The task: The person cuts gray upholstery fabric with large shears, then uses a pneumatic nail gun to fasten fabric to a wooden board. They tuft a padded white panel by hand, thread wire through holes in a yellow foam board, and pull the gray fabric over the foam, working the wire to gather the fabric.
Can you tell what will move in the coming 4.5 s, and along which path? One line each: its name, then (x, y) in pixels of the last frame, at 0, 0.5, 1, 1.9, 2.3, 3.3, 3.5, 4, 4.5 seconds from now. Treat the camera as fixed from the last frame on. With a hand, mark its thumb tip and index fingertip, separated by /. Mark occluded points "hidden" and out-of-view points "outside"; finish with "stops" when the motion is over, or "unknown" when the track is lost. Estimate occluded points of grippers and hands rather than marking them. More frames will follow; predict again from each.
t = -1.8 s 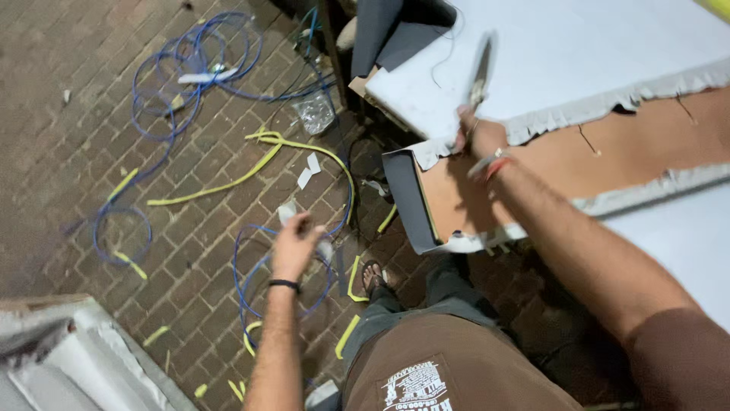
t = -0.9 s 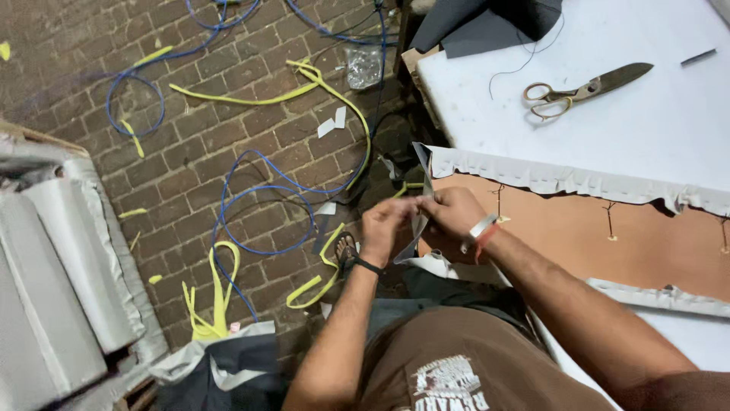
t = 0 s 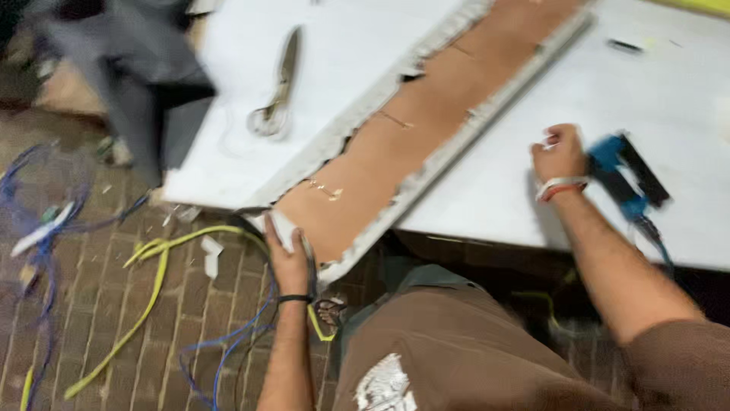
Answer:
long tufted upholstered panel: (433, 114) (427, 135) (428, 118) (423, 133) (417, 135) (420, 141) (426, 137) (436, 132) (435, 126)
blue pneumatic nail gun: (627, 177) (586, 170) (323, 217) (380, 142) (392, 163) (392, 163) (392, 163) (388, 141) (292, 212)
left hand: (297, 229)/(265, 212) (301, 240)/(265, 222) (309, 231)/(263, 209) (315, 263)/(275, 248) (279, 232)/(273, 225) (278, 229)/(293, 211) (288, 224)/(291, 219) (287, 215)/(289, 217) (280, 209)/(282, 212)
right hand: (534, 142)/(548, 131) (563, 180)/(605, 165) (342, 229)/(345, 212) (380, 165)/(380, 119) (285, 244)/(274, 210) (291, 220)/(302, 218) (293, 222)/(301, 219) (391, 168)/(396, 132) (318, 220)/(320, 205)

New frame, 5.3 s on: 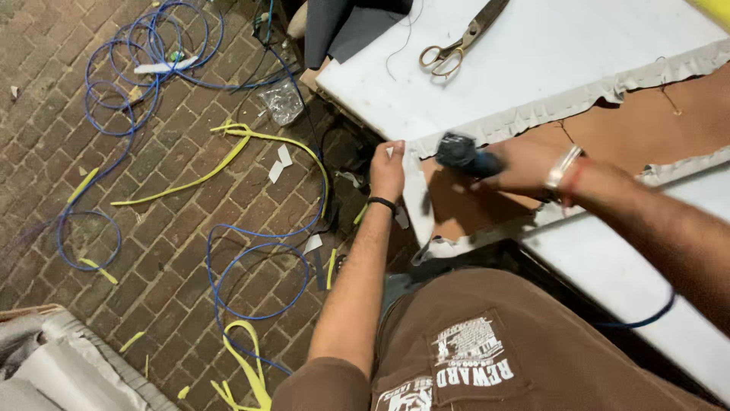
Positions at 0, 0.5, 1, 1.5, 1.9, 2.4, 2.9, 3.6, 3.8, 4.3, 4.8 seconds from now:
long tufted upholstered panel: (599, 148) (596, 140) (575, 166) (583, 165) (592, 157) (564, 178) (535, 188) (533, 189) (536, 189) (541, 193) (593, 226)
blue pneumatic nail gun: (477, 162) (556, 142) (560, 158) (560, 158) (560, 158) (556, 168) (539, 209) (429, 301) (427, 297) (463, 316) (544, 354)
left hand: (402, 137)/(398, 139) (419, 241)/(422, 206) (403, 258)/(411, 252) (430, 246)/(428, 239) (423, 243)/(422, 225) (437, 240)/(439, 228) (440, 249)/(446, 244) (437, 255)/(446, 233) (435, 252)/(451, 230) (413, 242)/(436, 241) (468, 318)/(487, 299)
right hand: (483, 190)/(487, 167) (524, 179)/(534, 154) (436, 254)/(433, 242) (436, 234)/(438, 229) (426, 226)/(429, 221) (524, 191)/(559, 171) (522, 229)/(564, 208) (407, 315)/(414, 324) (407, 307)/(415, 314) (430, 318)/(434, 325) (506, 337)/(517, 329)

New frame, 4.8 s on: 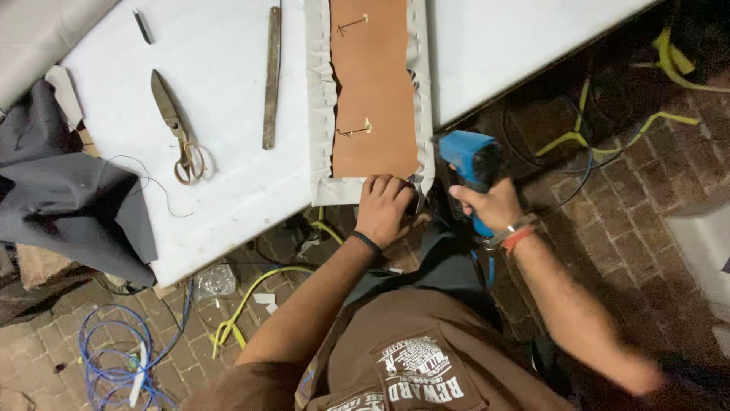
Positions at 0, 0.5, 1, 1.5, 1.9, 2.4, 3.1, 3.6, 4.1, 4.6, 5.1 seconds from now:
blue pneumatic nail gun: (473, 169) (453, 154) (457, 159) (458, 218) (450, 216) (456, 218) (447, 229) (444, 223) (446, 221) (429, 215) (421, 205)
left hand: (423, 219)/(411, 192) (416, 201)/(406, 193) (417, 189)/(413, 180) (417, 183)/(408, 166) (409, 182)/(407, 170) (412, 209)/(395, 200) (414, 183)/(404, 177) (401, 195)/(403, 173) (395, 181)/(399, 174) (407, 174)/(394, 160) (386, 146)/(385, 141)
right hand: (454, 190)/(454, 173) (441, 184)/(458, 186) (450, 186)/(466, 195) (458, 249)/(469, 250) (452, 246)/(463, 241) (450, 243)/(446, 220) (442, 254)/(454, 258) (438, 247)/(448, 246) (438, 244)/(447, 250) (426, 237)/(436, 237) (423, 229)/(425, 218)

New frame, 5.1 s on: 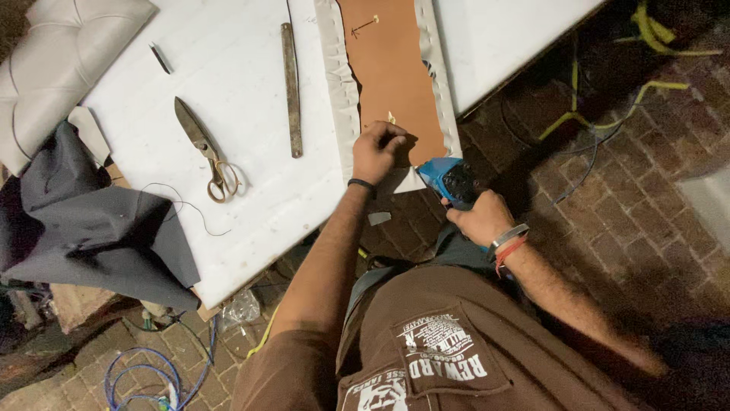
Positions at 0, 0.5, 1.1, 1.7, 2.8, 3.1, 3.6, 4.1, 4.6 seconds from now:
long tufted upholstered panel: (387, 57) (385, 53) (382, 54) (378, 38) outside outside outside (358, 3) (319, 13)
blue pneumatic nail gun: (451, 185) (490, 185) (494, 183) (489, 151) outside stops
left hand: (402, 139)/(399, 134) (398, 142)/(396, 138) (398, 144)/(396, 139) (393, 148)/(393, 141) (337, 161)/(309, 185) (278, 133)/(255, 145) (311, 192)/(297, 184) (253, 175)/(257, 199) (270, 222)/(255, 249)
right hand: (450, 213)/(450, 203) (490, 212)/(498, 210) (496, 209)/(505, 208) (489, 179)/(499, 175) (401, 96)/(401, 77) (359, 135)/(348, 122) (389, 30)/(392, 43) (404, 38)/(412, 38) (367, 62)/(391, 80)

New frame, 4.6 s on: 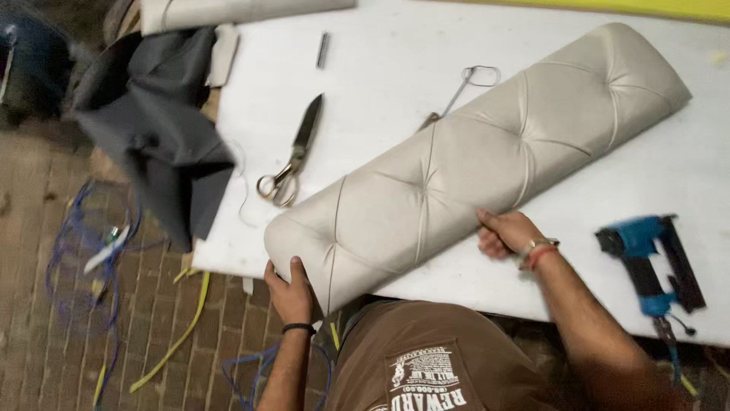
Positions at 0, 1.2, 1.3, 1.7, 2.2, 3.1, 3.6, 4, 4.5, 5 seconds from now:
left hand: (298, 257)/(270, 258) (369, 186)/(371, 186) (374, 188)/(373, 186) (383, 200)/(386, 187) (392, 190)/(391, 190) (393, 194)/(398, 186) (403, 190)/(399, 190) (402, 191)/(398, 188) (406, 192)/(405, 189) (410, 193)/(405, 188)
right hand: (479, 211)/(484, 239) (384, 190)/(390, 190) (384, 191)/(390, 191) (410, 194)/(412, 192) (417, 199)/(416, 195) (419, 190)/(419, 188) (421, 192)/(423, 190) (424, 187)/(424, 181) (421, 194)/(423, 189) (421, 191)/(424, 190)

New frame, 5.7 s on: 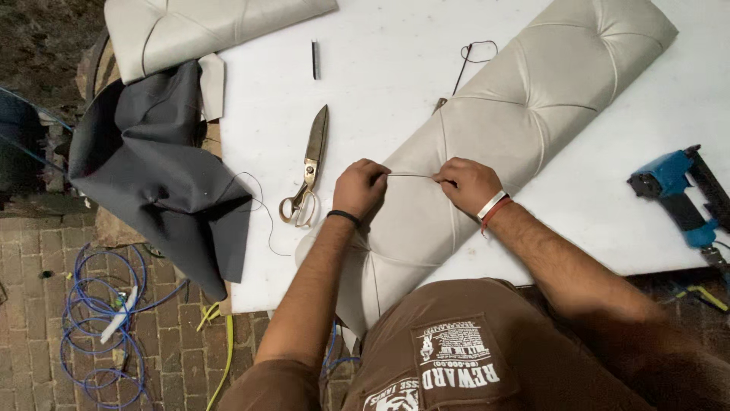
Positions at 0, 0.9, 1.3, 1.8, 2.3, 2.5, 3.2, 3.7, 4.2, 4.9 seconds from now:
long tufted upholstered panel: (488, 145) (494, 145) (503, 127) (517, 109) (517, 109) (517, 109) (503, 114) (467, 159) (408, 216) (397, 220)
left hand: (384, 178)/(388, 174) (478, 188)/(445, 148) (469, 127)/(460, 111) (465, 119)/(463, 113) (481, 124)/(480, 107) (473, 128)/(478, 108) (588, 122)/(571, 68) (525, 182)/(515, 129) (506, 189)/(495, 193) (508, 184)/(490, 192)
right hand: (445, 183)/(438, 181) (516, 173)/(512, 165) (486, 107)/(485, 98) (482, 114)/(482, 109) (502, 141)/(490, 123) (542, 130)/(540, 115) (625, 11)/(623, 23) (596, 39)/(600, 61) (516, 165)/(511, 162) (504, 168)/(504, 165)

